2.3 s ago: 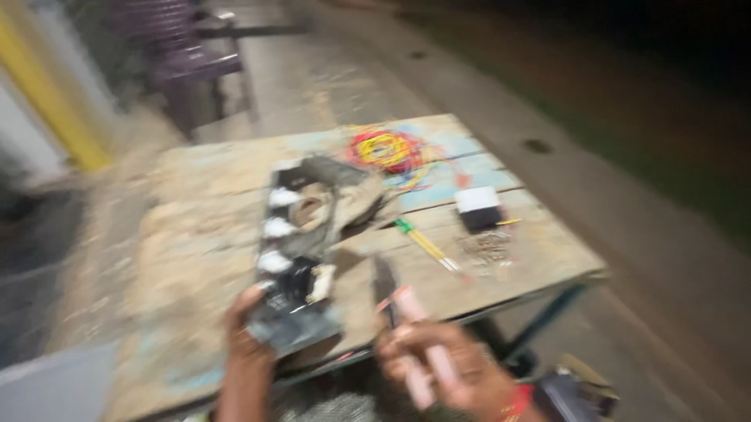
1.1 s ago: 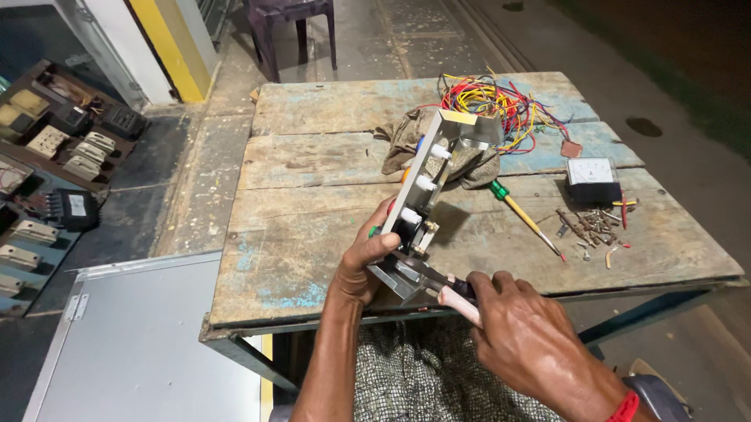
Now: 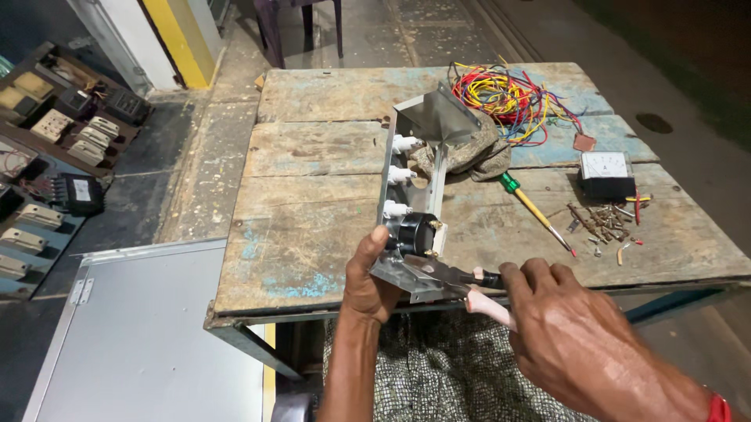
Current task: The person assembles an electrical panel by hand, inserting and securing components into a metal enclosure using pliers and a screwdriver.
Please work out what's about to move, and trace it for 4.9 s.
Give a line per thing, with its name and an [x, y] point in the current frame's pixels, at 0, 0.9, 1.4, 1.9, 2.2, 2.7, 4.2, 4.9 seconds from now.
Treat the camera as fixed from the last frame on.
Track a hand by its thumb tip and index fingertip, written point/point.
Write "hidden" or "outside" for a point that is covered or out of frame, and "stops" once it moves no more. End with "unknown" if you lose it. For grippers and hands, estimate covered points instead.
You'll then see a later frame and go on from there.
metal panel with coloured indicator lights: [420, 197] [412, 201] [414, 204] [413, 203] [386, 192] [396, 192] [409, 195] [411, 198]
pink-handled pliers: [475, 290] [472, 290] [474, 292] [474, 295] [516, 280] [497, 267] [487, 275] [494, 270]
left hand: [379, 230]/[408, 226] [392, 251]/[414, 223] [395, 263]/[404, 205] [390, 255]/[408, 215] [335, 230]/[372, 200] [346, 234]/[387, 211] [365, 240]/[392, 224] [368, 239]/[394, 221]
right hand: [529, 332]/[520, 287] [525, 317]/[528, 287] [533, 325]/[529, 289] [522, 331]/[517, 314] [559, 322]/[545, 288] [556, 289]/[539, 253] [527, 301]/[536, 273] [540, 294]/[537, 265]

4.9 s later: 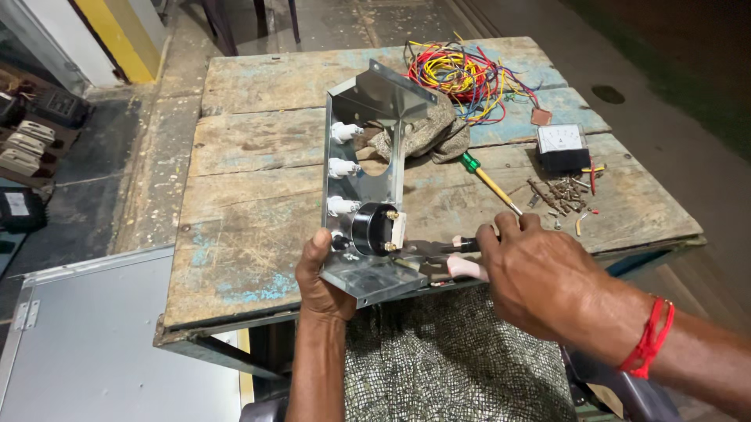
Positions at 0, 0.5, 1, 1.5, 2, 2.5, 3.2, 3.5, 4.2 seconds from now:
metal panel with coloured indicator lights: [367, 188] [365, 183] [363, 182] [363, 182] [363, 184] [360, 184] [363, 200] [371, 197] [380, 203]
pink-handled pliers: [458, 256] [456, 256] [457, 247] [455, 244] [452, 249] [452, 257] [474, 218] [466, 216] [467, 234]
left hand: [323, 235]/[352, 213] [320, 231]/[359, 208] [324, 229]/[350, 212] [323, 226]/[353, 210] [321, 228]/[351, 210] [327, 230]/[354, 216] [317, 247]/[341, 225] [329, 249]/[374, 218] [344, 260]/[376, 220]
right hand: [504, 277]/[500, 247] [495, 258]/[500, 227] [496, 250]/[505, 214] [496, 244]/[502, 203] [491, 246]/[496, 208] [497, 275]/[498, 245] [517, 252]/[521, 206] [498, 249]/[515, 201] [502, 271]/[508, 273]

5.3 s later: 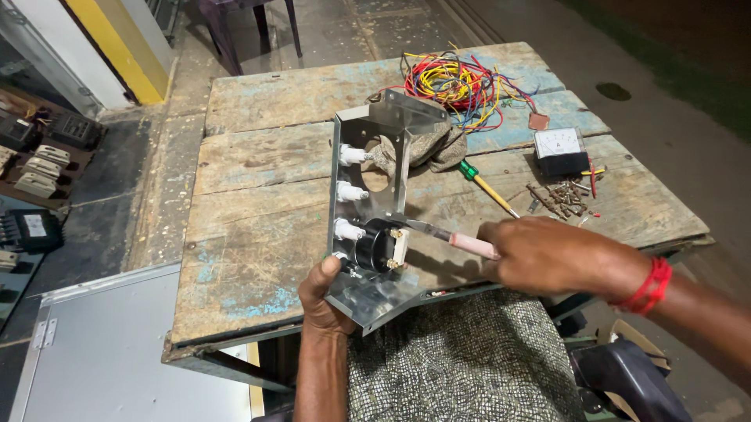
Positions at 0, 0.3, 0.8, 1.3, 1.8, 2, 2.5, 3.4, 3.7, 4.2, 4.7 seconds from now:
metal panel with coloured indicator lights: [371, 211] [370, 210] [369, 211] [357, 199] [362, 200] [363, 200] [357, 195] stops
pink-handled pliers: [458, 241] [457, 233] [452, 241] [436, 223] [419, 213] [418, 213] [418, 213] [416, 210] [412, 205] [414, 212] [477, 206]
left hand: [337, 264]/[371, 235] [336, 263]/[370, 236] [334, 260]/[371, 227] [308, 242]/[340, 222] [320, 241]/[351, 223] [323, 242]/[351, 228] [321, 235]/[356, 218] [324, 237]/[359, 220] [328, 239]/[357, 225] [324, 239]/[356, 221] [346, 244]/[347, 190]
right hand: [489, 267]/[501, 259] [506, 261]/[508, 230] [479, 261]/[502, 254] [472, 249]/[481, 211] [466, 218]/[467, 177] [471, 210]/[481, 191] [461, 231]/[475, 192] [455, 221]/[468, 181] [452, 204]/[452, 169] [468, 221]/[466, 188] [492, 236]/[500, 214]

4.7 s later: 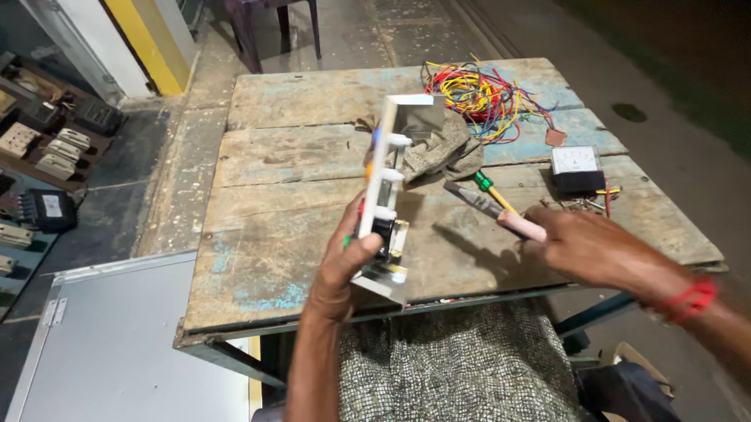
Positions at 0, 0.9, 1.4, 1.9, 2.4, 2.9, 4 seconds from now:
metal panel with coloured indicator lights: [390, 197] [387, 231] [381, 229] [356, 205] stops
pink-handled pliers: [505, 218] [524, 239] stops
black and white analog meter: [577, 170] [577, 170] [577, 170] [505, 162] [578, 144] [527, 195] [433, 216]
left hand: [374, 245]/[377, 192] [369, 303]/[355, 197] [338, 258]/[308, 206] [331, 301]/[295, 246] [505, 312]/[499, 258] [547, 217]/[485, 181] [428, 226]/[413, 174]
right hand: [517, 250]/[527, 229] [438, 243]/[443, 211] [436, 244]/[438, 211] [474, 188]/[513, 149] [549, 174]/[601, 129] [522, 227]/[576, 162] [466, 242]/[448, 248]

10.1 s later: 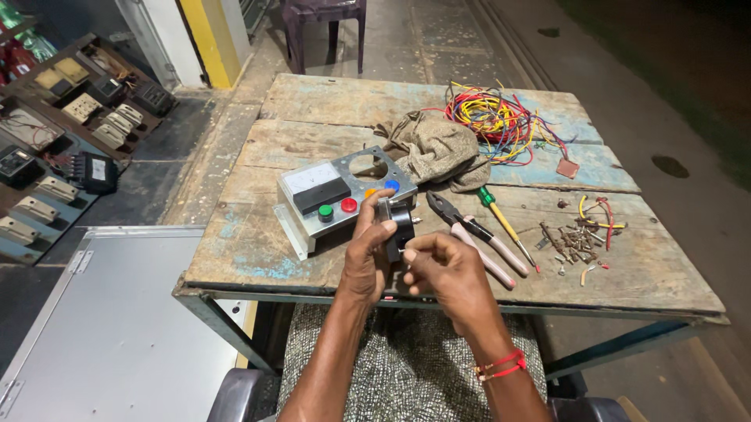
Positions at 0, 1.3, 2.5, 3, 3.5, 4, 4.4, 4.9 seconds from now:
left hand: [389, 227]/[390, 190] [394, 226]/[394, 190] [378, 221]/[390, 192] [385, 221]/[392, 193] [393, 224]/[401, 197] [400, 225]/[408, 199] stops
right hand: [410, 250]/[407, 252] [411, 252]/[406, 252] [452, 255]/[453, 257] [423, 267]/[419, 246] [406, 269]/[408, 246] [410, 267]/[410, 249] stops

